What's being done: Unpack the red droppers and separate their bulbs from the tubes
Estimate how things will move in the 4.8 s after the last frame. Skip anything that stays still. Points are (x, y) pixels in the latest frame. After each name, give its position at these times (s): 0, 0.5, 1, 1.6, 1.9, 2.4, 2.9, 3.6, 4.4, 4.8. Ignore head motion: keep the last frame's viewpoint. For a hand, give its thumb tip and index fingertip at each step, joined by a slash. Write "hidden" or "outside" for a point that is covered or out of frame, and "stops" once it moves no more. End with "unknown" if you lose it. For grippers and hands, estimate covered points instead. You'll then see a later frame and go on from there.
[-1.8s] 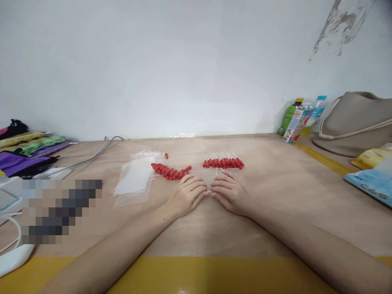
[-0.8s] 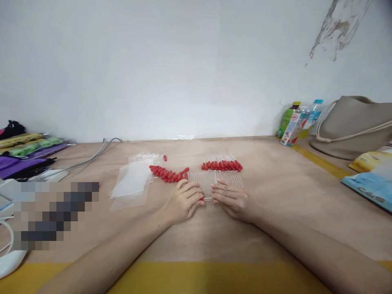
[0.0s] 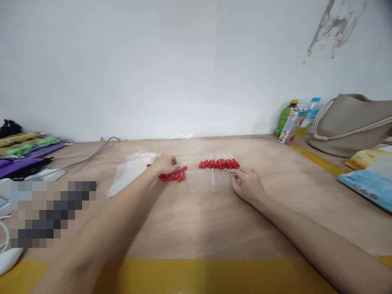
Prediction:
clear dropper tube: (229, 172) (228, 180) hidden hidden hidden hidden hidden hidden hidden hidden
red dropper bulb: (201, 166) (201, 166) (198, 174) (194, 186) (197, 191) (201, 192) (202, 195) (189, 188) hidden hidden
clear dropper tube: hidden hidden hidden (209, 179) (209, 191) (208, 192) (209, 195) (227, 185) (229, 177) hidden
left hand: (179, 166)/(175, 165) (203, 165)/(199, 164) (214, 163)/(209, 164) (190, 188)/(191, 187) (193, 192)/(195, 189) (202, 194)/(205, 191) (202, 197)/(205, 196) (190, 187)/(191, 187) (185, 161)/(179, 162) (207, 162)/(200, 164)
right hand: (234, 175)/(229, 173) (227, 181)/(224, 177) (235, 172)/(231, 174) (219, 187)/(218, 167) (213, 192)/(209, 188) (210, 195)/(204, 188) (213, 198)/(206, 194) (228, 187)/(220, 182) (231, 178)/(226, 175) (224, 180)/(224, 177)

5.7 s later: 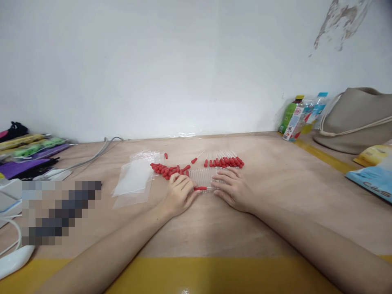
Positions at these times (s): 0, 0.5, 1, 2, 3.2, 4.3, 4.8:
red dropper bulb: (200, 189) (204, 191) (204, 195) (173, 162) hidden hidden hidden
clear dropper tube: (213, 189) (210, 191) (211, 195) (227, 168) hidden hidden hidden
red dropper bulb: (194, 161) (194, 161) (194, 161) (194, 161) (198, 161) (201, 189) (204, 190)
clear dropper tube: (201, 154) (201, 154) (201, 154) (201, 154) hidden (209, 189) (209, 190)
left hand: (198, 190)/(196, 189) (206, 194)/(207, 190) (206, 196)/(206, 195) (173, 165)/(177, 162) (201, 161)/(194, 162) (205, 194)/(205, 187) (205, 194)/(207, 193)
right hand: (215, 191)/(211, 186) (211, 196)/(206, 189) (215, 198)/(208, 194) (235, 173)/(229, 168) (226, 175)/(225, 173) (213, 192)/(208, 188) (212, 196)/(205, 193)

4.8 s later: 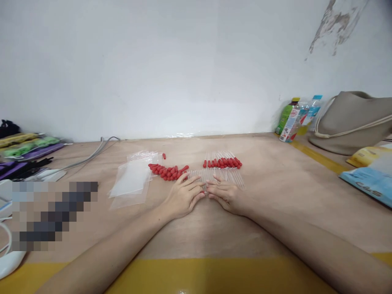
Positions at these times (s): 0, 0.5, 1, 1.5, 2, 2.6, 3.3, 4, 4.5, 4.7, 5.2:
red dropper bulb: (203, 190) (181, 171) hidden hidden hidden hidden hidden hidden hidden hidden hidden
clear dropper tube: (208, 190) (223, 171) (220, 178) hidden hidden hidden hidden hidden hidden hidden hidden
red dropper bulb: (205, 164) (205, 164) (205, 164) (205, 164) (205, 164) (199, 189) (204, 191) (204, 194) (192, 190) (192, 181) (163, 155)
clear dropper tube: hidden hidden hidden hidden hidden (213, 186) (210, 190) (209, 193) (224, 185) (222, 172) (213, 174)
left hand: (204, 194)/(206, 194) (179, 174)/(183, 171) (169, 162)/(166, 160) (185, 159)/(182, 158) (205, 161)/(200, 166) (196, 193)/(193, 196) (206, 193)/(208, 191) (205, 195)/(205, 195) (196, 190)/(196, 192) (191, 182)/(194, 180) (165, 156)/(166, 152)
right hand: (211, 197)/(204, 194) (227, 175)/(221, 169) (221, 178)/(218, 176) (221, 178)/(222, 174) (230, 173)/(229, 175) (216, 192)/(211, 172) (212, 192)/(207, 191) (217, 194)/(209, 193) (230, 188)/(219, 185) (229, 176)/(223, 169) (214, 174)/(210, 173)

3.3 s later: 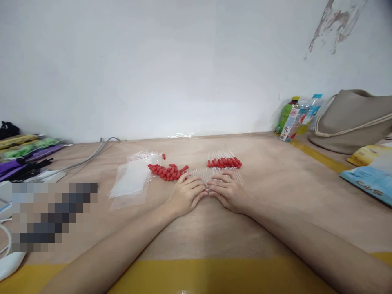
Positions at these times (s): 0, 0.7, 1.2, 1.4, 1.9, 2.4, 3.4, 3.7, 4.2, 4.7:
red dropper bulb: (204, 191) (203, 194) (192, 190) (191, 182) (162, 156) (164, 163) hidden hidden hidden hidden
clear dropper tube: (209, 190) (209, 194) (224, 185) (222, 172) (212, 174) (208, 181) hidden hidden hidden hidden
red dropper bulb: (209, 164) (209, 164) (209, 164) (209, 164) (209, 164) (209, 164) (210, 165) (203, 155) (196, 186) (204, 189)
clear dropper tube: hidden hidden hidden hidden hidden hidden hidden (206, 145) (210, 185) (210, 189)
left hand: (206, 193)/(208, 191) (204, 195)/(205, 196) (195, 190)/(196, 192) (191, 182)/(194, 180) (165, 156)/(165, 152) (169, 162)/(169, 166) (212, 163)/(206, 162) (205, 158)/(203, 159) (197, 187)/(198, 184) (205, 193)/(207, 188)
right hand: (211, 192)/(207, 191) (217, 194)/(209, 193) (229, 188)/(219, 185) (228, 176)/(223, 169) (214, 174)/(209, 173) (204, 186)/(207, 180) (229, 174)/(228, 175) (232, 174)/(229, 172) (216, 191)/(211, 177) (212, 192)/(207, 186)

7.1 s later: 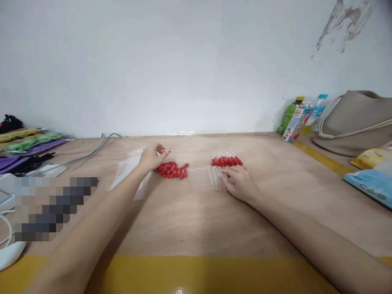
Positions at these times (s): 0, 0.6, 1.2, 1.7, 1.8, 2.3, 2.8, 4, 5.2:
red dropper bulb: (213, 163) (213, 163) (215, 161) (193, 174) (193, 181) (198, 186) (203, 190) (203, 194) (165, 156)
clear dropper tube: hidden hidden hidden (207, 164) (208, 176) (210, 186) (208, 190) (209, 195) (221, 177)
left hand: (168, 152)/(164, 150) (187, 155)/(184, 157) (218, 158)/(214, 162) (190, 178)/(189, 178) (188, 183)/(189, 182) (197, 190)/(198, 182) (205, 192)/(206, 188) (203, 196)/(206, 197) (171, 156)/(168, 156)
right hand: (223, 176)/(222, 173) (220, 185)/(221, 177) (232, 173)/(231, 174) (226, 180)/(225, 161) (221, 186)/(217, 167) (215, 187)/(208, 184) (210, 193)/(204, 186) (222, 196)/(208, 192) (221, 178)/(222, 176)

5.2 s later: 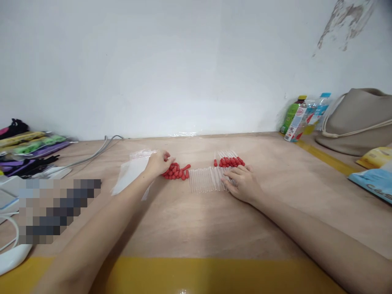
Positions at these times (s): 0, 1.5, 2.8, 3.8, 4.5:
red dropper bulb: (216, 163) (201, 159) (205, 190) (165, 156) (160, 163)
clear dropper tube: (216, 154) (210, 147) (211, 190) (235, 167) (230, 179)
left hand: (173, 157)/(170, 157) (199, 161)/(198, 164) (205, 192)/(209, 189) (166, 158)/(169, 154) (165, 150)/(164, 156)
right hand: (223, 179)/(224, 176) (230, 180)/(230, 165) (213, 192)/(205, 188) (240, 171)/(235, 165) (228, 180)/(228, 175)

